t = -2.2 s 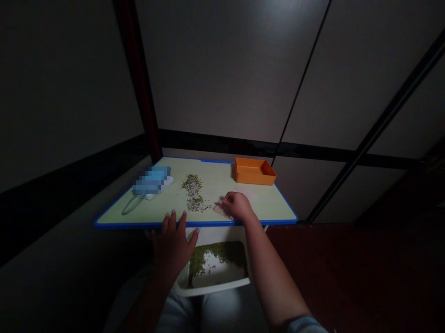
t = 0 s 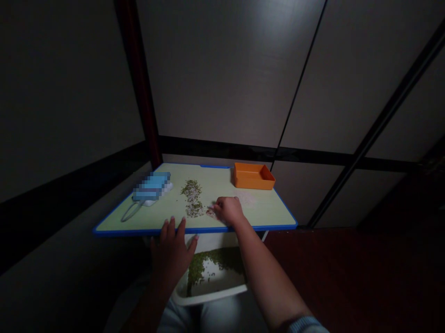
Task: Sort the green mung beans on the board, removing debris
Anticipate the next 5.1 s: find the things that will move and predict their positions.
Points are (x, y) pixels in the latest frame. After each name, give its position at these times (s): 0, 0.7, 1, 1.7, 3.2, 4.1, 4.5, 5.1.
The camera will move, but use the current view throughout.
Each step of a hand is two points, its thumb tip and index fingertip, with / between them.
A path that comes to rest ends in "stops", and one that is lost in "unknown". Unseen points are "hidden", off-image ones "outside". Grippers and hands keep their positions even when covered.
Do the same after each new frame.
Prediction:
small pale scraper: (211, 208) (216, 202) (210, 204) (223, 203) (213, 208) (210, 210) (209, 211) (206, 212)
right hand: (213, 207)/(216, 208) (215, 200)/(221, 201) (210, 202)/(214, 204) (227, 201)/(227, 204) (215, 207)/(218, 207) (212, 210)/(214, 211) (211, 211)/(213, 212) (208, 212)/(210, 213)

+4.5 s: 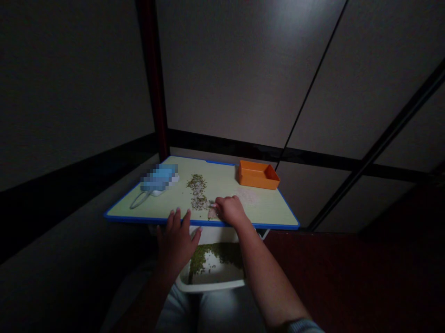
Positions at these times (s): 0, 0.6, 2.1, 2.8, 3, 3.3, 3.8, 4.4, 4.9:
small pale scraper: (213, 205) (210, 206) (203, 202) (232, 202) (229, 202) (227, 202) stops
right hand: (215, 205)/(217, 206) (212, 206)/(214, 208) (207, 204)/(208, 206) (234, 199)/(236, 201) (232, 200)/(234, 203) (229, 201)/(231, 205) (227, 198)/(229, 200) (228, 205)/(229, 209) (227, 203)/(229, 206)

